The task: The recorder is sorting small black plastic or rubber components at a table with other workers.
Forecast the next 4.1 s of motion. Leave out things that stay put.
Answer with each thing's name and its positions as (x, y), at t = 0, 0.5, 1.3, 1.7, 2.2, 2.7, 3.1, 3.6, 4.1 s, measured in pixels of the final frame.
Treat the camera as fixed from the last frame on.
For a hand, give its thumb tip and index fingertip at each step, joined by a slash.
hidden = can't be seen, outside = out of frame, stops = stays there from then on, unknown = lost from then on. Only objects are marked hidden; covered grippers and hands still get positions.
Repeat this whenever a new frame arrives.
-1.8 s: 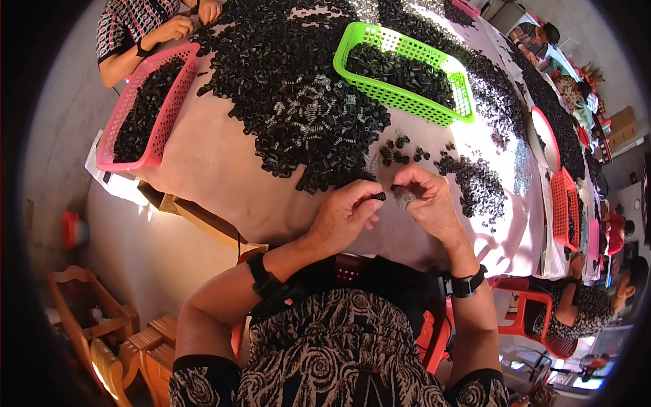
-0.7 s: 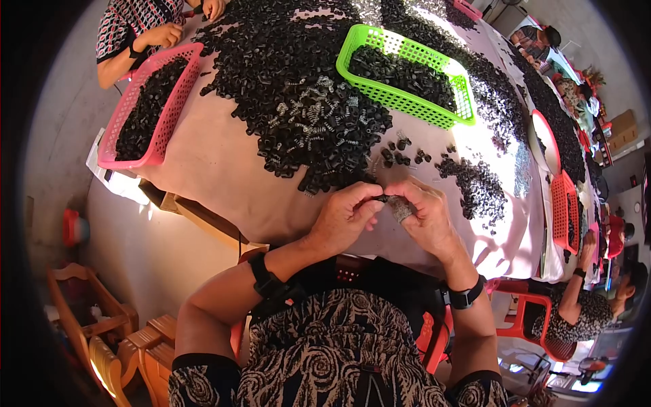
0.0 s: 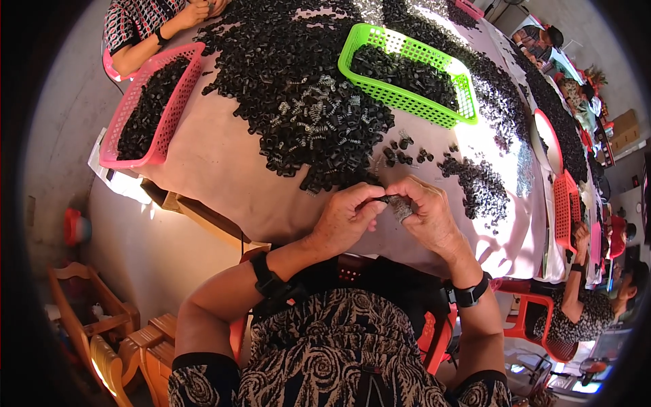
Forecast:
small black plastic clip: (384, 198) (386, 202) (384, 204) (382, 199) (385, 208) (389, 216) hidden hidden hidden
left hand: (381, 205)/(387, 198) (380, 207)/(386, 199) (379, 210)/(386, 202) (377, 203)/(383, 194) (383, 211)/(390, 203) (388, 226)/(397, 215) (389, 222)/(400, 199) (383, 213)/(390, 208) (384, 212)/(391, 205)
right hand: (405, 208)/(394, 189) (402, 210)/(399, 199) (404, 214)/(397, 204) (392, 211)/(391, 202) (397, 207)/(393, 216) (391, 217)/(393, 234) (411, 204)/(416, 229) (448, 118)/(436, 119) (414, 168)/(406, 156)

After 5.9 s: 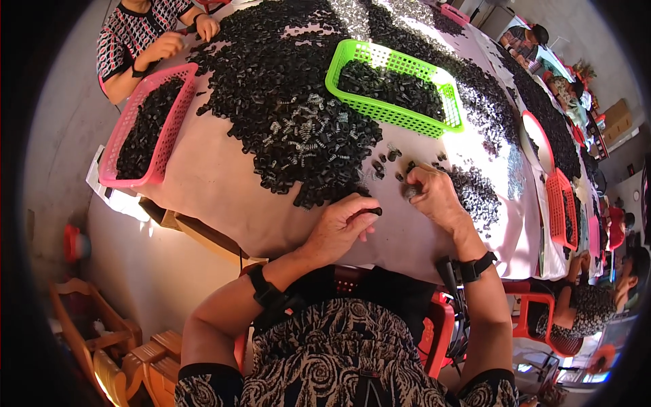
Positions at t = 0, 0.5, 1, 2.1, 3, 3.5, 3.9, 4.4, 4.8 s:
right hand: (417, 192)/(414, 183) (406, 212)/(400, 204) (396, 217)/(388, 213) (417, 178)/(411, 176) (408, 186)/(399, 177) (385, 207)/(383, 198) (391, 214)/(385, 201) (397, 219)/(388, 204) (396, 221)/(385, 208)

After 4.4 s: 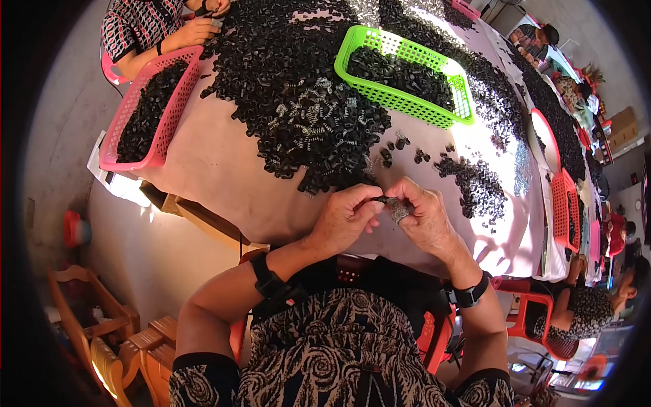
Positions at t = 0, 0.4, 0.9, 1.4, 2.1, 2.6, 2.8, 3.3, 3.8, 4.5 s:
left hand: (379, 205)/(385, 197) (377, 209)/(383, 200) (378, 207)/(383, 198) (379, 214)/(387, 205) (382, 223)/(391, 190) (380, 218)/(388, 209) (382, 221)/(390, 212) (383, 221)/(391, 214) (378, 200)/(386, 197) (381, 208)/(385, 201)
right hand: (404, 210)/(395, 194) (403, 212)/(393, 197) (401, 212)/(391, 198) (397, 212)/(387, 209) (392, 203)/(393, 225) (443, 112)/(441, 137) (424, 143)/(422, 140) (416, 162)/(408, 151) (393, 200)/(398, 190) (444, 175)/(441, 166)

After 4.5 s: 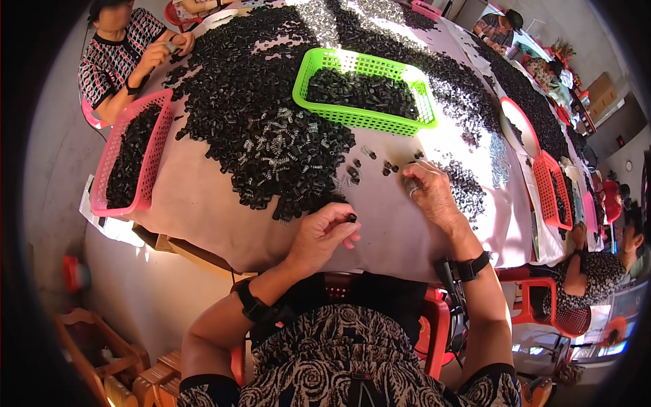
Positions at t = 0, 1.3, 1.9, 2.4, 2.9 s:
right hand: (415, 182)/(410, 173) (368, 217)/(360, 204) (376, 226)/(363, 210) (367, 238)/(357, 214) (397, 164)/(391, 154)

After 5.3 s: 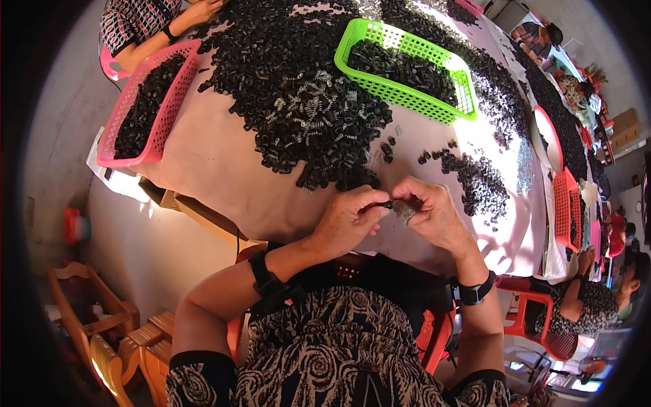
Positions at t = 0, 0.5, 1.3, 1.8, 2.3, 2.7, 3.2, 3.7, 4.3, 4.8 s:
small black plastic clip: (387, 205) (386, 207) (392, 226) (388, 229) hidden hidden hidden hidden hidden hidden
small heap of tiny dark metal springs: (480, 183) (480, 183) (480, 183) (480, 183) (480, 183) (483, 184) (486, 185) (496, 191) (497, 184) (495, 180)
left hand: (384, 211)/(390, 204) (383, 213)/(389, 206) (385, 227)/(393, 219) (389, 237)/(397, 226) (383, 217)/(392, 194) (377, 209)/(383, 200) (379, 212)/(386, 203) stops
right hand: (407, 209)/(401, 197) (403, 217)/(400, 209) (406, 230)/(400, 233) (393, 234)/(383, 241) (403, 197)/(398, 206) (464, 89)/(460, 119) (427, 157)/(430, 146) (465, 163)/(466, 157) (462, 201)/(465, 189) (472, 182)/(476, 173)

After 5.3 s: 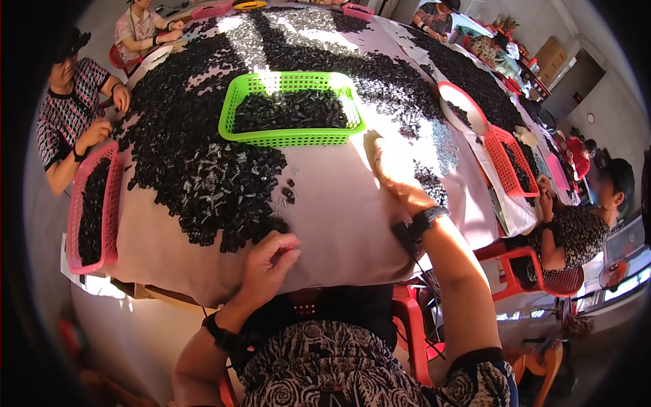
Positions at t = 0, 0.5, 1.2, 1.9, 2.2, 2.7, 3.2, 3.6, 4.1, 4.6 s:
left hand: (295, 255)/(296, 246) (297, 256)/(296, 247) (301, 253)/(302, 244) (303, 258)/(305, 251) (301, 261)/(303, 253) (305, 264)/(305, 256) (314, 267)/(313, 258) stops
right hand: (387, 143)/(384, 141) (343, 177)/(341, 169) (345, 181)/(342, 173) (336, 181)/(337, 176) (339, 183)/(339, 175) (340, 186)/(335, 176) (297, 160)/(290, 151) (282, 162)/(277, 150) (270, 161)/(268, 153) (278, 176)/(271, 166)

